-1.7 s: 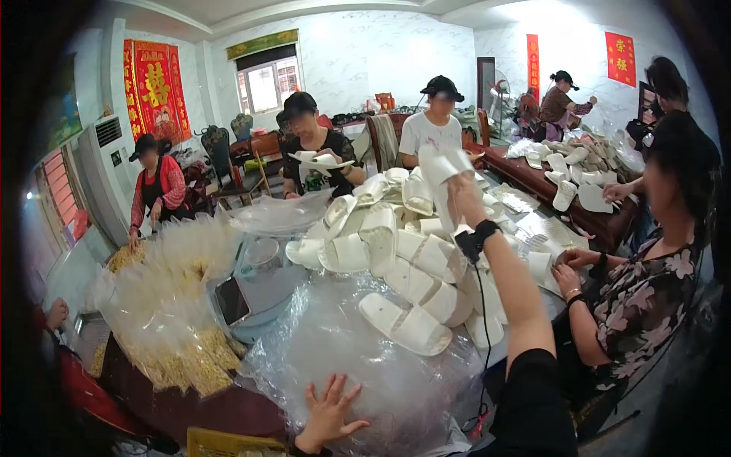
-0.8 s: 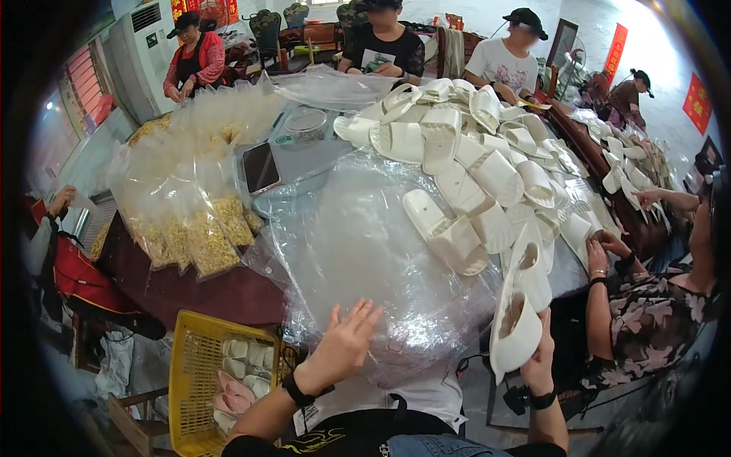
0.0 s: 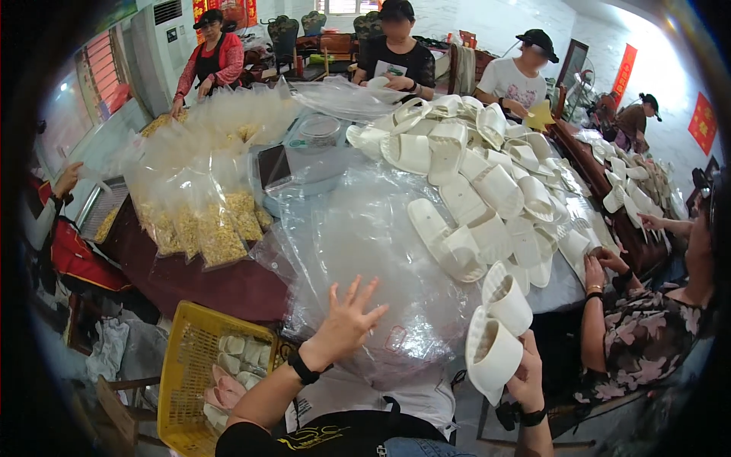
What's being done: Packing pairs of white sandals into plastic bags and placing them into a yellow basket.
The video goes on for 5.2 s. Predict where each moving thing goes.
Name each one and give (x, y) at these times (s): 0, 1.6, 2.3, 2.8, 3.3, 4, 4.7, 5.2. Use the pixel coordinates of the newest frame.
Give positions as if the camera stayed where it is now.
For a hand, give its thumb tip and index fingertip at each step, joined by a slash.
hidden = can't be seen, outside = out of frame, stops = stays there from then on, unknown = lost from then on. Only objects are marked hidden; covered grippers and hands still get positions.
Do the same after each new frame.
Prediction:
pair of white sandals: (498, 331) (378, 233) (386, 250) (386, 250) (372, 260) (180, 324) (229, 394) (257, 362)
clear plastic bag: (371, 268) (370, 260) (385, 267) (384, 272) (372, 273) (174, 310) (226, 387) (265, 364)
left hand: (373, 325)/(384, 306) (352, 342)/(360, 325) (330, 329)/(340, 319) (329, 309)/(325, 314) (388, 316)/(393, 284) (169, 349)/(161, 326) (213, 379)/(209, 375) (278, 363)/(270, 362)
right hand: (497, 370)/(493, 346) (388, 275)/(377, 252) (466, 304)/(449, 298) (454, 286)/(461, 290) (441, 288)/(440, 269) (429, 278)/(420, 259) (439, 276)/(428, 258) (444, 276)/(432, 258)

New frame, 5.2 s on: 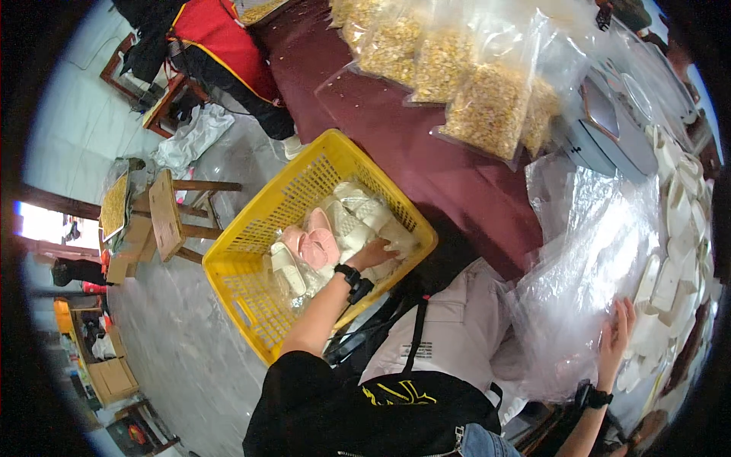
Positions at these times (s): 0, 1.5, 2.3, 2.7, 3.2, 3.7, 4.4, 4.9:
pair of white sandals: hidden (696, 264) (711, 254) hidden (670, 300) (657, 281) (608, 419) (594, 388)
clear plastic bag: (583, 280) (583, 280) (583, 280) (583, 280) (583, 280) (579, 262) (596, 267) (590, 256)
left hand: (400, 254)/(389, 242) (554, 312)/(580, 283) (559, 288)/(583, 282) (555, 304)/(579, 290) (527, 324)/(555, 304) (513, 339)/(560, 327) (573, 319)/(617, 291) (552, 333)/(605, 316)
right hand: (611, 325)/(619, 303) (690, 297)/(689, 286) (708, 283)/(713, 269) unknown

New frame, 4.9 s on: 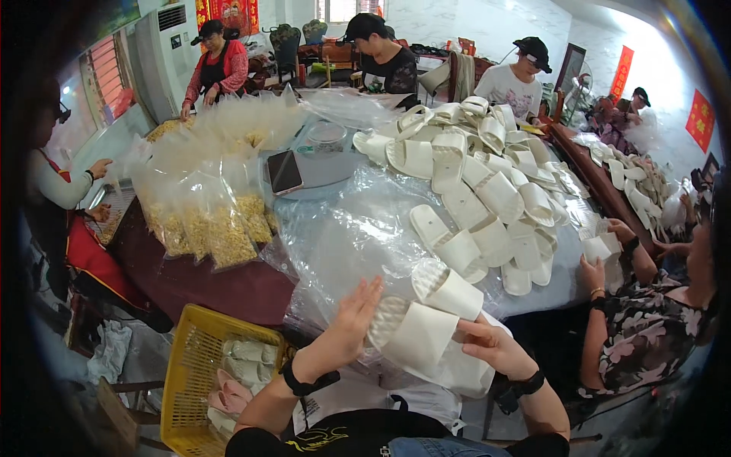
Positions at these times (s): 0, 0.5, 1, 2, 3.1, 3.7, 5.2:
pair of white sandals: (436, 327) (411, 313) (398, 321) (371, 253) (380, 245) (357, 261) (357, 261)
clear plastic bag: (360, 263) (343, 253) (338, 282) (370, 270) (371, 272) (367, 271) (380, 269)
left hand: (361, 329)/(381, 284) (386, 339)/(409, 300) (393, 304)/(399, 280) (435, 345)/(453, 317) (369, 320)/(367, 282) (354, 312)/(349, 281) (356, 346)/(361, 343)
right hand: (461, 352)/(450, 324) (410, 347)/(404, 316) (399, 352)/(385, 333) (390, 273)/(384, 254) (407, 307)/(401, 291) (390, 344)/(378, 336) (454, 294)/(439, 289)

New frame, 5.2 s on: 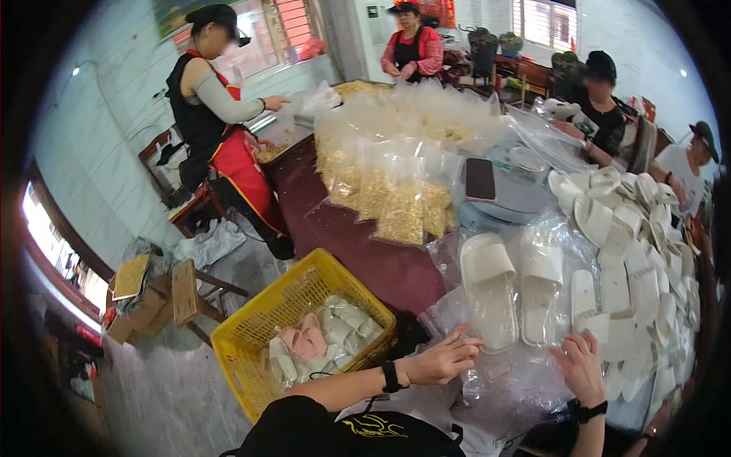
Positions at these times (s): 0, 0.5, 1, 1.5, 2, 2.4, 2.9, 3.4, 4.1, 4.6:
pair of white sandals: (514, 286) (514, 286) (514, 286) (514, 286) (513, 282) (453, 240) (284, 294) (275, 326) (356, 344) (379, 349)
clear plastic bag: (514, 306) (506, 313) (502, 317) (508, 313) (514, 289) (455, 237) (284, 287) (277, 323) (358, 346) (379, 350)
left hand: (459, 365)/(466, 365) (446, 368)/(448, 360) (441, 338)/(435, 342) (477, 374)/(493, 353) (514, 343)/(520, 305) (416, 268)/(422, 259) (247, 293)/(259, 293) (264, 321)/(263, 321) (360, 341)/(350, 326) (363, 347)/(357, 326)
right hand: (563, 364)/(556, 352) (551, 378)/(555, 373) (540, 354)/(547, 349) (549, 343)/(552, 341) (572, 313)/(566, 305) (556, 303)/(561, 284) (563, 309)/(562, 297) (572, 311)/(571, 300) (581, 315)/(581, 304) (567, 319)/(567, 308)

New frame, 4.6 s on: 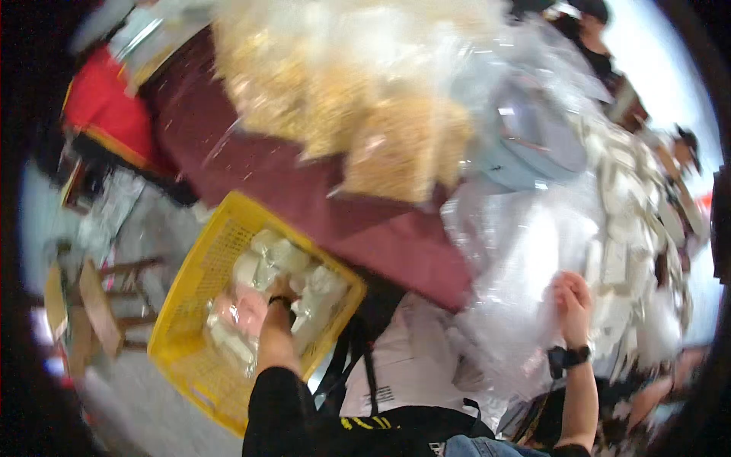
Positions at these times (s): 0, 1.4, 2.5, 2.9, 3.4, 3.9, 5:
pair of white sandals: hidden (608, 252) (606, 256) (617, 273) (672, 240) hidden hidden
left hand: (295, 298)/(280, 271) (492, 320)/(511, 291) (494, 321)/(517, 294) (498, 322)/(516, 292) (497, 317)/(518, 290) (500, 322)/(519, 293) (509, 312)/(529, 280)
right hand: (561, 285)/(560, 271) (580, 263)/(577, 251) (605, 276)/(601, 266) (617, 294)/(619, 285) (649, 271)/(653, 264) (676, 265)/(676, 256) (611, 280)/(611, 277)

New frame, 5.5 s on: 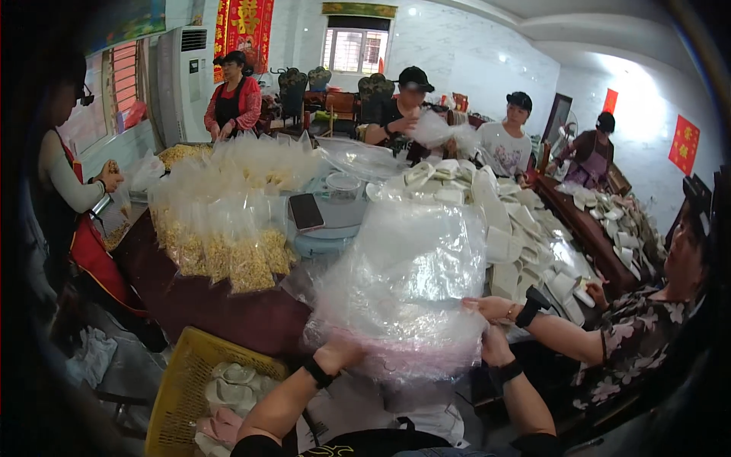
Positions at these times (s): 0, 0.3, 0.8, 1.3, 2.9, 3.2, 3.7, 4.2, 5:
left hand: (359, 354)/(364, 346) (361, 360)/(366, 352) (373, 364)/(376, 355) (386, 327)/(390, 301) (391, 335)/(387, 303) (389, 340)/(385, 311) (384, 326)/(377, 298) (376, 329)/(378, 297) (396, 327)/(402, 309)
right hand: (474, 317)/(468, 314) (500, 326)/(503, 317) (425, 318)/(429, 286) (418, 321)/(424, 286) (398, 273)/(375, 236) (390, 292)/(369, 254) (393, 284)/(374, 254) (423, 341)/(410, 309) (508, 227)/(504, 210)

